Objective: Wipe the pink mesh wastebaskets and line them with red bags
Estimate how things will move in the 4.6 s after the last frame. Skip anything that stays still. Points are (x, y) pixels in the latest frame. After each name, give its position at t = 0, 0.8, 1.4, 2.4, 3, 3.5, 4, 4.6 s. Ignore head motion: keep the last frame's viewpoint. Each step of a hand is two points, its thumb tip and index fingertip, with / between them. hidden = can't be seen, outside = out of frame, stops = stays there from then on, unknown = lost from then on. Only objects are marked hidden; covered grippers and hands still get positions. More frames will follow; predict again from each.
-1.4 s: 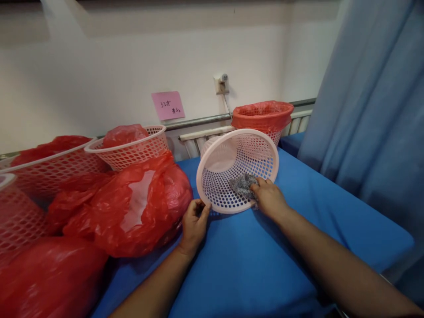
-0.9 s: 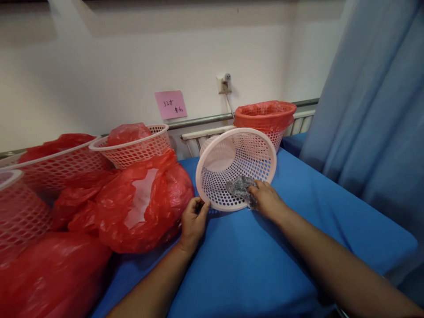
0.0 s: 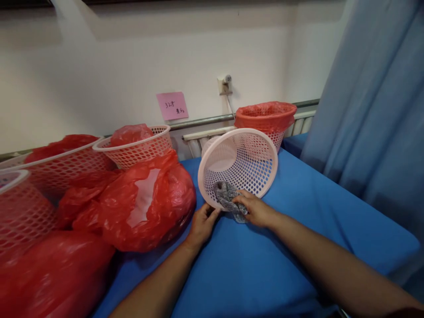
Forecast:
pink mesh wastebasket: (237, 168) (235, 167) (233, 168) (230, 170) (232, 172) (229, 168) (231, 167) (227, 174)
gray cleaning cloth: (229, 198) (240, 187) (242, 186) (246, 181) (258, 167) (218, 210) (191, 198) (247, 138)
left hand: (221, 208)/(220, 207) (218, 205)/(217, 205) (213, 203)/(209, 204) (204, 201)/(203, 205) (210, 204)/(210, 206) (208, 206)/(210, 210) (210, 206)/(211, 203) (215, 209)/(212, 209)
right hand: (244, 214)/(231, 204) (251, 200)/(243, 194) (254, 198)/(245, 192) (261, 187)/(253, 183) (268, 172)/(264, 163) (227, 213)/(212, 205) (200, 223)/(191, 222) (250, 144)/(242, 124)

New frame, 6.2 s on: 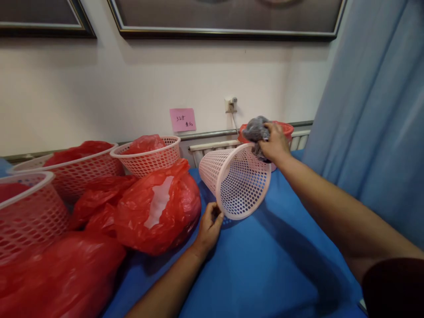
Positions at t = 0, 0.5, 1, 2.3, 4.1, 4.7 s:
gray cleaning cloth: (257, 134) (231, 222) (267, 177) (221, 179) (215, 223) (264, 183)
left hand: (224, 212)/(223, 208) (215, 206)/(214, 204) (215, 205)/(211, 207) (216, 206)/(215, 213) (203, 201)/(209, 198) (213, 201)/(209, 189)
right hand: (260, 140)/(260, 126) (238, 235)/(236, 235) (274, 183)/(266, 179) (225, 176)/(226, 168) (224, 241)/(223, 241) (270, 192)/(264, 191)

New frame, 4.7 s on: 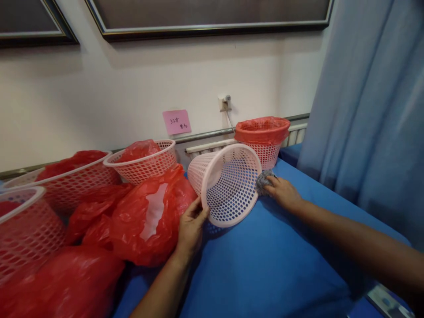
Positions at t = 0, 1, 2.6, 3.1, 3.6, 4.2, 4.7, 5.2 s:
pink mesh wastebasket: (226, 184) (226, 185) (227, 182) (228, 184) (230, 186) (231, 185) (228, 172) (225, 176)
gray cleaning cloth: (264, 182) (232, 149) (260, 142) (211, 225) (272, 178) (269, 169) (237, 260) (247, 247)
right hand: (271, 191)/(263, 191) (245, 151)/(240, 138) (265, 146)/(269, 137) (223, 242)/(217, 242) (276, 184)/(270, 182) (265, 174)/(265, 165) (240, 262)/(230, 244) (257, 241)/(243, 229)

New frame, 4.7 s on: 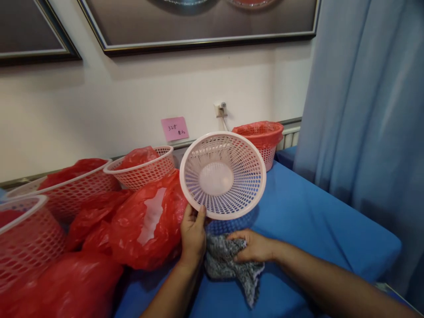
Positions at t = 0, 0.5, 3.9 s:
gray cleaning cloth: (233, 262) (243, 250) hidden
red plastic bag: (95, 213) (95, 213) (253, 241)
left hand: (205, 205)/(201, 198) (186, 172)/(186, 170) (227, 283)/(219, 270)
right hand: (235, 264)/(226, 247) (253, 244)/(239, 232) (266, 207)/(259, 203)

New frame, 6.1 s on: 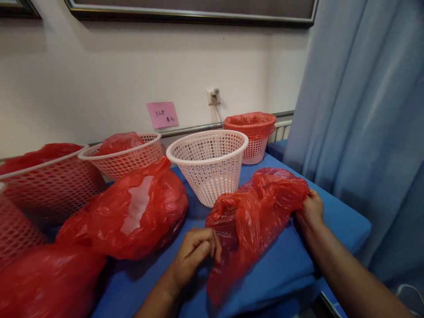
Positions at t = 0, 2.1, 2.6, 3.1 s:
red plastic bag: (253, 221) hidden (242, 231) (249, 231)
left hand: (208, 237)/(214, 257) (129, 228)/(114, 233) (159, 201)/(151, 203) (216, 294)/(229, 271)

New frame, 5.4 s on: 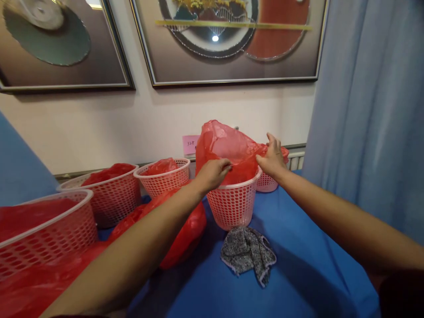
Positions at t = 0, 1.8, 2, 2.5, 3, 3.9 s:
red plastic bag: (227, 155) (235, 165) (233, 164) (228, 161) (229, 163) (231, 165)
right hand: (258, 156)/(263, 132) (262, 172)/(256, 172) (260, 172)/(255, 171) (259, 173)/(255, 172) (266, 182)/(263, 183) (259, 183)/(250, 185)

